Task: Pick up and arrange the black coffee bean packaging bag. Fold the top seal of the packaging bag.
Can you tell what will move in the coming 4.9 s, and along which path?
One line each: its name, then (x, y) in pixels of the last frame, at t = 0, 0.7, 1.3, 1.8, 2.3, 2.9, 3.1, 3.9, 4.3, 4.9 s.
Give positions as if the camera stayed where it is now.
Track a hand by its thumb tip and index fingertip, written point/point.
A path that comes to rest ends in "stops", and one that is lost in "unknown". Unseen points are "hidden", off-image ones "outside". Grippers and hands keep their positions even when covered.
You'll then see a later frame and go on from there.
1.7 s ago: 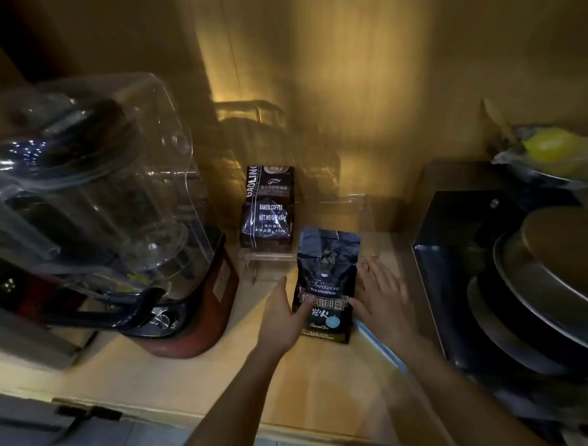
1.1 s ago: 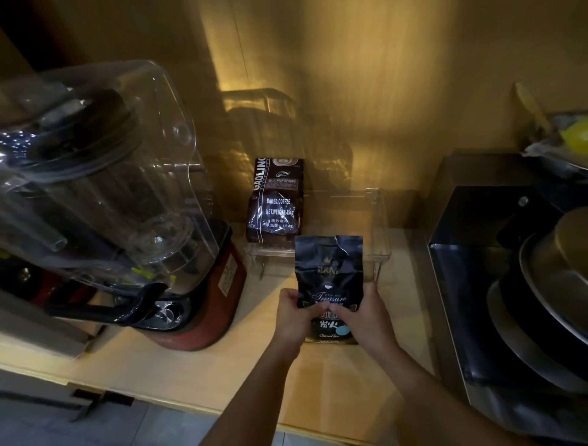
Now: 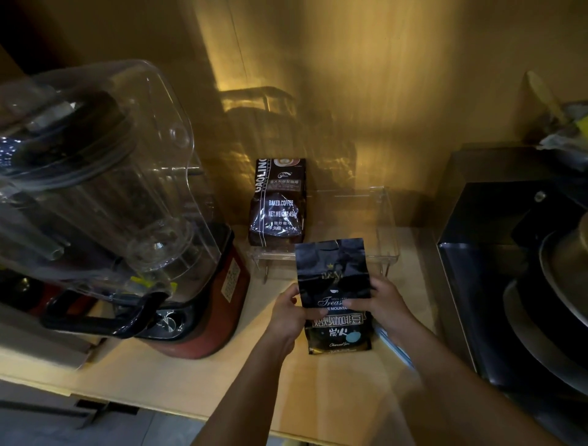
black coffee bean bag: (334, 298) (337, 301) (335, 308) (338, 322) (345, 325) (341, 326) (344, 323) (342, 330) (337, 330) (333, 327)
left hand: (328, 312)/(318, 287) (317, 285)/(311, 279) (307, 282)/(304, 273) (307, 287)/(309, 286) (342, 289)/(346, 286) (336, 290)/(334, 293) (349, 291)/(351, 286) (347, 295)/(350, 296) (336, 292)/(339, 295) (324, 288)/(326, 290)
right hand: (341, 305)/(346, 282) (352, 279)/(352, 279) (364, 285)/(362, 271) (367, 287)/(364, 290) (363, 292)/(359, 292) (361, 297)/(365, 295) (355, 315)/(357, 314) (349, 301)/(347, 284) (350, 297)/(346, 295) (351, 294)/(348, 296)

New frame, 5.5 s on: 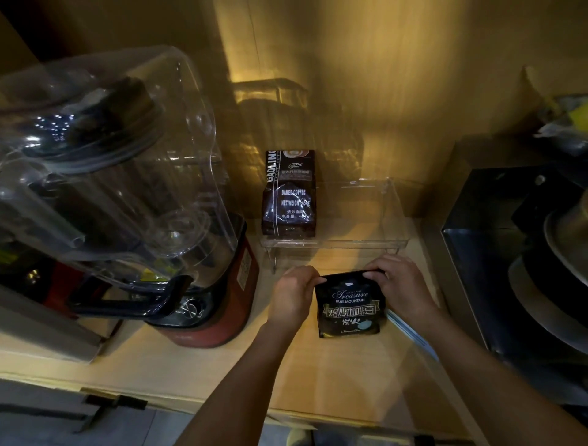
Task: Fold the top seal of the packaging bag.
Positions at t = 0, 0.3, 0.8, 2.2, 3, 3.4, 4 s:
black coffee bean bag: (349, 304) (349, 308) (348, 309) (360, 311) (358, 311) (354, 307) (356, 306)
left hand: (319, 274)/(316, 282) (319, 277)/(326, 280) (314, 276)/(319, 281) (364, 282)/(369, 275) (359, 274)/(347, 279) (329, 279)/(329, 277) (345, 292)/(345, 268)
right hand: (365, 272)/(363, 273) (339, 282)/(333, 278) (347, 285)/(344, 282) (382, 275)/(381, 278) (383, 273)/(385, 281) stops

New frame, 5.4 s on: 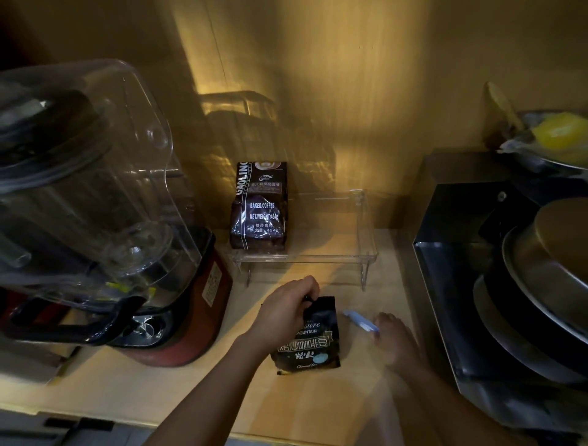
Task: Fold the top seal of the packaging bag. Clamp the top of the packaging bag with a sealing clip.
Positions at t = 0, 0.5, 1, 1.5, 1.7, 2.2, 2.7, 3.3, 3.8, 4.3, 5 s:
light blue sealing clip: (367, 325) (348, 284) (337, 296) (338, 297) (339, 296) (346, 298) (350, 289) (353, 303) (337, 302) (332, 301) (342, 299)
left hand: (304, 303)/(313, 300) (301, 286)/(308, 273) (294, 294)/(302, 293) (295, 292)/(302, 296) (305, 292)/(302, 296) (309, 294)/(301, 297) (307, 297)/(308, 292) (305, 299)/(305, 302) (308, 299)/(307, 301) (318, 304)/(317, 298) (311, 295)/(315, 296)
right hand: (372, 328)/(376, 323) (349, 291)/(348, 290) (339, 295)/(345, 298) (339, 306)/(351, 304) (347, 301)/(349, 301) (356, 308)/(344, 288) (362, 302)/(364, 297) (355, 308)/(350, 293) (337, 304)/(340, 293) (335, 305)/(342, 295) (351, 302)/(352, 295)

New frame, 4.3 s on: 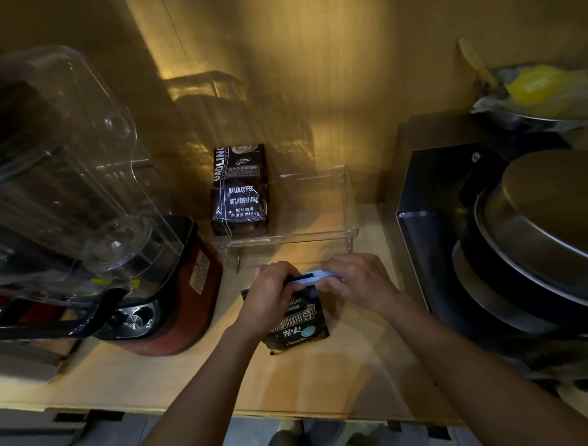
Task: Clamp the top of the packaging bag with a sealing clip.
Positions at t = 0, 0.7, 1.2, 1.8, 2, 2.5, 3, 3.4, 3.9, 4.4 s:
black coffee bean bag: (295, 316) (290, 317) (286, 314) (287, 316) (284, 318) (284, 322) (285, 322) (285, 322) (285, 319) (284, 317)
light blue sealing clip: (314, 277) (324, 274) (297, 285) (281, 288) (275, 290) (272, 295) (278, 293) (281, 292) (275, 288) (272, 287)
left hand: (301, 281)/(300, 276) (294, 273)/(298, 274) (290, 280)/(296, 285) (292, 276)/(299, 279) (290, 276)/(297, 279) (293, 279)/(298, 283) (289, 292)/(286, 278) (287, 287)/(287, 276) (283, 284)/(281, 277) (282, 282)/(279, 276)
right hand: (317, 281)/(325, 270) (334, 277)/(334, 270) (301, 283)/(303, 278) (311, 286)/(312, 278) (303, 286)/(304, 276) (302, 290)/(301, 284) (304, 290)/(304, 284) (304, 289)/(304, 282) (296, 287)/(297, 278) (297, 285)/(298, 279)

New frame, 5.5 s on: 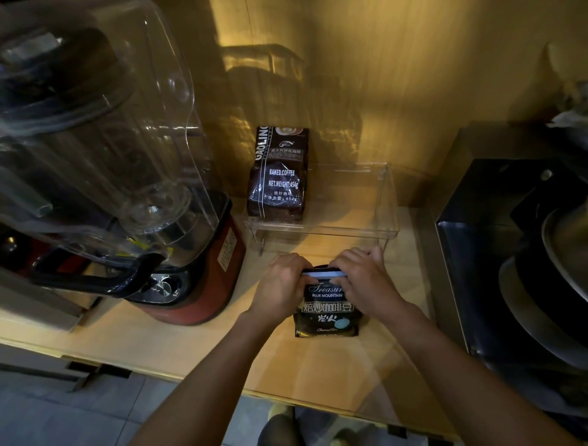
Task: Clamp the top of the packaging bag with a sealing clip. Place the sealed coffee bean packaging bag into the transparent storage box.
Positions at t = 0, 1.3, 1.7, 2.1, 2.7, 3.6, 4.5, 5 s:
black coffee bean bag: (327, 304) (331, 308) (333, 308) (334, 310) (335, 309) (364, 162) (354, 156) (353, 146)
light blue sealing clip: (315, 274) (331, 280) (331, 280) (326, 282) (330, 283) (363, 123) (350, 127) (350, 116)
left hand: (312, 270)/(309, 266) (297, 281)/(295, 283) (306, 282)/(303, 279) (305, 292)/(301, 287) (323, 353)/(315, 303) (343, 206)/(321, 150) (351, 167)/(322, 147) (349, 154)/(322, 137)
right hand: (330, 274)/(329, 263) (311, 283)/(311, 280) (307, 281)/(311, 275) (343, 290)/(337, 276) (341, 353)/(340, 306) (353, 213)/(369, 172) (357, 193)/(375, 166) (355, 180)/(370, 162)

